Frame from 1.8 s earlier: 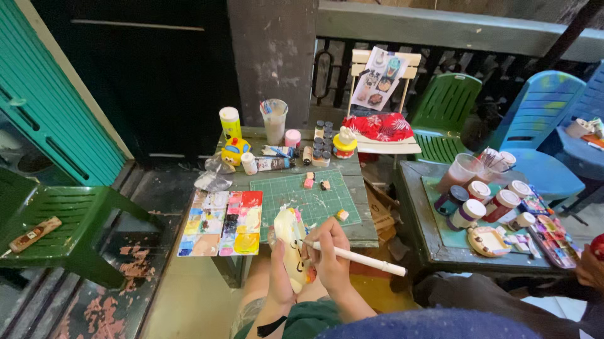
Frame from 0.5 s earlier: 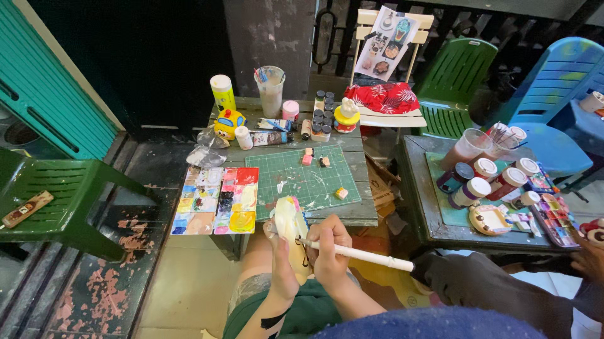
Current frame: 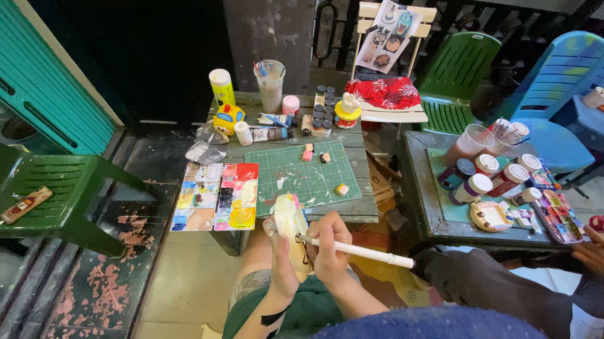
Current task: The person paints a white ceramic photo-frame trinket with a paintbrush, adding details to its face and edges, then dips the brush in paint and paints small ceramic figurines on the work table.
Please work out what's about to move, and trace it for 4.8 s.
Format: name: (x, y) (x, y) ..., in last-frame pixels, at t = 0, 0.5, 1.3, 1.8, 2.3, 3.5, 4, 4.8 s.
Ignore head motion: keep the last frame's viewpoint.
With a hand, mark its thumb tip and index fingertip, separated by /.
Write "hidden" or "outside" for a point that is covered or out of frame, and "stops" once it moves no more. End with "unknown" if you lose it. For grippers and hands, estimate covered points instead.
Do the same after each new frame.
white ceramic photo-frame trinket: (293, 236) (294, 237) (294, 236) (295, 237) (296, 237) (288, 229) (267, 220) (301, 200)
white marker pen: (360, 251) (360, 252) (361, 252) (363, 254) (363, 255) (367, 246) (366, 222) (332, 239)
left hand: (280, 236)/(284, 214) (284, 237)/(282, 214) (287, 239)/(285, 216) (287, 240)/(285, 217) (287, 242)/(285, 218) (254, 224)/(293, 196) (235, 213)/(274, 187) (280, 201)/(297, 184)
right hand: (323, 224)/(318, 235) (326, 227)/(321, 237) (330, 224)/(324, 235) (333, 231)/(324, 240) (333, 233)/(324, 242) (342, 209)/(344, 209) (343, 199)/(345, 200) (311, 242)/(329, 222)

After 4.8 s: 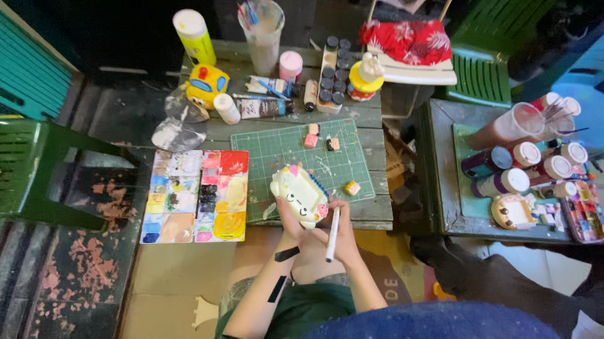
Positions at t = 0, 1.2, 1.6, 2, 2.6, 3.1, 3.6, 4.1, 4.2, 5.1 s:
white marker pen: (333, 233) (377, 272) (360, 259) (364, 238) (325, 220) (297, 138) (272, 147) stops
red-handled paintbrush: hidden hidden hidden hidden hidden hidden hidden hidden (279, 33) (261, 179)
left hand: (276, 189)/(295, 165) (306, 256)/(303, 248) (310, 260)/(310, 248) (318, 249)/(322, 242) (308, 239)/(311, 235) (268, 211)/(259, 199) (291, 228)/(286, 216) (275, 234)/(268, 222) (271, 235)/(264, 224) (209, 260)/(201, 252)
right hand: (310, 230)/(330, 207) (358, 252)/(349, 252) (335, 244)/(328, 252) (322, 231)/(322, 236) (368, 177)/(364, 209) (298, 105)/(306, 120) (265, 29)/(264, 12) (271, 25)/(270, 24) (275, 11)/(276, 5) (270, 168)/(271, 168)

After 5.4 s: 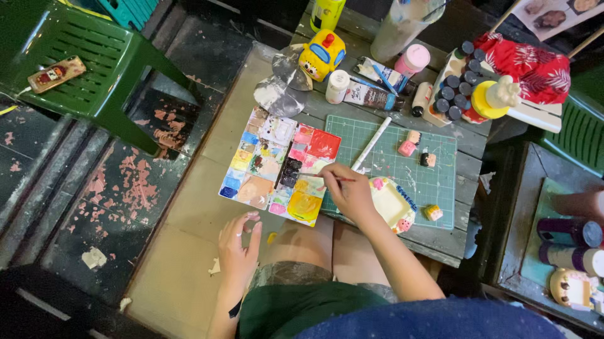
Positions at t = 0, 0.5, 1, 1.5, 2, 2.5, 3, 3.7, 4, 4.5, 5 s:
red-handled paintbrush: (327, 177) (325, 180) (329, 186) (329, 184) (330, 183) (331, 179) (334, 175) (328, 182) (332, 165) (422, 211) (418, 207)
left hand: (259, 226)/(253, 215) (267, 223)/(260, 212) (268, 225)/(262, 215) (270, 226)/(266, 216) (271, 227)/(266, 215) (272, 225)/(266, 215) (272, 224)/(265, 216) (270, 224)/(263, 215) (268, 224)/(261, 215) (271, 230)/(267, 219) (353, 211)/(344, 186)
right hand: (326, 174)/(323, 176) (327, 178)/(322, 181) (330, 190)/(332, 181) (330, 183)/(331, 180) (330, 185)/(330, 179) (333, 179)/(329, 177) (338, 177)/(334, 174) (329, 188)/(323, 180) (335, 163)/(334, 165) (412, 202)/(401, 200) (362, 234)/(398, 225)

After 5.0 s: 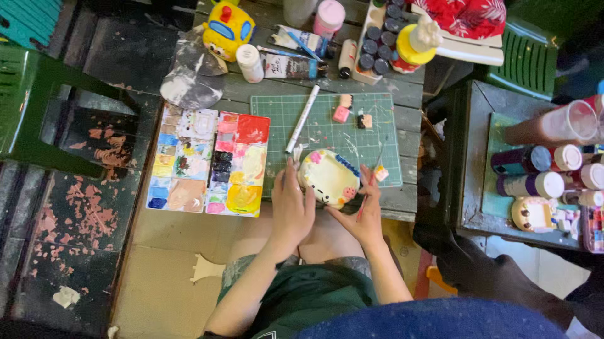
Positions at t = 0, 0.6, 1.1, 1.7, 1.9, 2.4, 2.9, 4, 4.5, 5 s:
white ceramic photo-frame trinket: (329, 177) (331, 213) (292, 215) (295, 218) (295, 220) (299, 223) (310, 231) stops
red-handled paintbrush: (376, 169) (375, 194) (388, 230) (365, 226) (376, 225) (393, 242) (408, 242) (410, 245) stops
left hand: (311, 189)/(297, 165) (281, 167)/(326, 176) (222, 209)/(273, 174) (233, 221)/(267, 191) (234, 222)/(270, 192) (235, 224)/(276, 196) (244, 229)/(290, 205) (244, 234)/(288, 208) stops
right hand: (328, 209)/(360, 192) (340, 236)/(366, 195) (400, 243)/(390, 236) (348, 221)/(347, 220) (359, 223)/(349, 219) (364, 236)/(357, 232) (372, 242)/(363, 244) (370, 246)/(362, 248) stops

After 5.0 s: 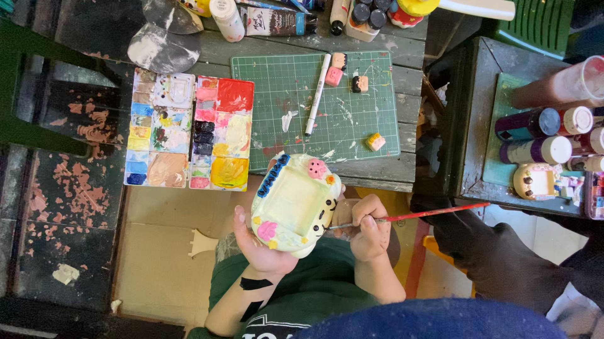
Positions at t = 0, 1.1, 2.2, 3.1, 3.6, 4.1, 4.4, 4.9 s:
red-handled paintbrush: (408, 217) (408, 230) (399, 251) (396, 248) (395, 248) (396, 246) (397, 243) (402, 241)
left hand: (235, 210)/(283, 183) (228, 213)/(272, 176) (223, 217)/(280, 171) (227, 218)/(272, 183) stops
right hand: (367, 218)/(359, 222) (372, 219)/(368, 223) (360, 233)/(354, 232) (358, 235)/(353, 235) (354, 236)/(350, 235) (355, 234)/(350, 234) (356, 231)/(353, 233) (364, 231)/(357, 230)

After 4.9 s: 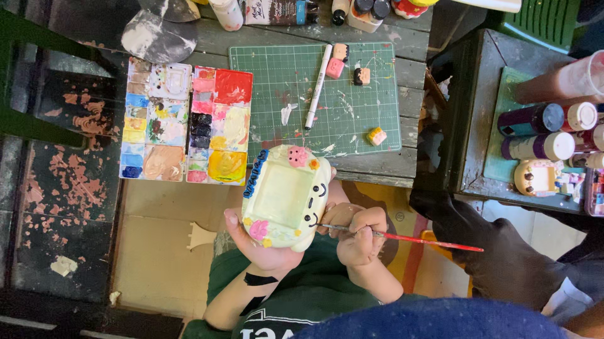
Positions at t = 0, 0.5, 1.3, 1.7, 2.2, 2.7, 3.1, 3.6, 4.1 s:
white ceramic photo-frame trinket: (285, 197) (285, 198) (279, 164) (289, 164) (293, 159) (296, 177) (294, 193) (297, 211) (296, 215)
red-handled paintbrush: (401, 237) (401, 239) (378, 184) (377, 181) (381, 175) (378, 181) (408, 218) (404, 239) (407, 241)
left hand: (225, 212)/(269, 178) (223, 214)/(267, 180) (241, 173)/(268, 150) (256, 175)/(271, 151) (266, 174)/(267, 142) (252, 172)/(285, 153) (239, 194)/(285, 172) (242, 220)/(288, 192) (242, 227)/(289, 199)
right hand: (363, 226)/(356, 226) (361, 226)/(355, 225) (365, 164)/(357, 159) (364, 161)/(358, 155) (366, 156)/(361, 152) (371, 163)/(363, 158) (395, 198)/(392, 193) (381, 224)/(376, 218) (381, 225)/(376, 220)

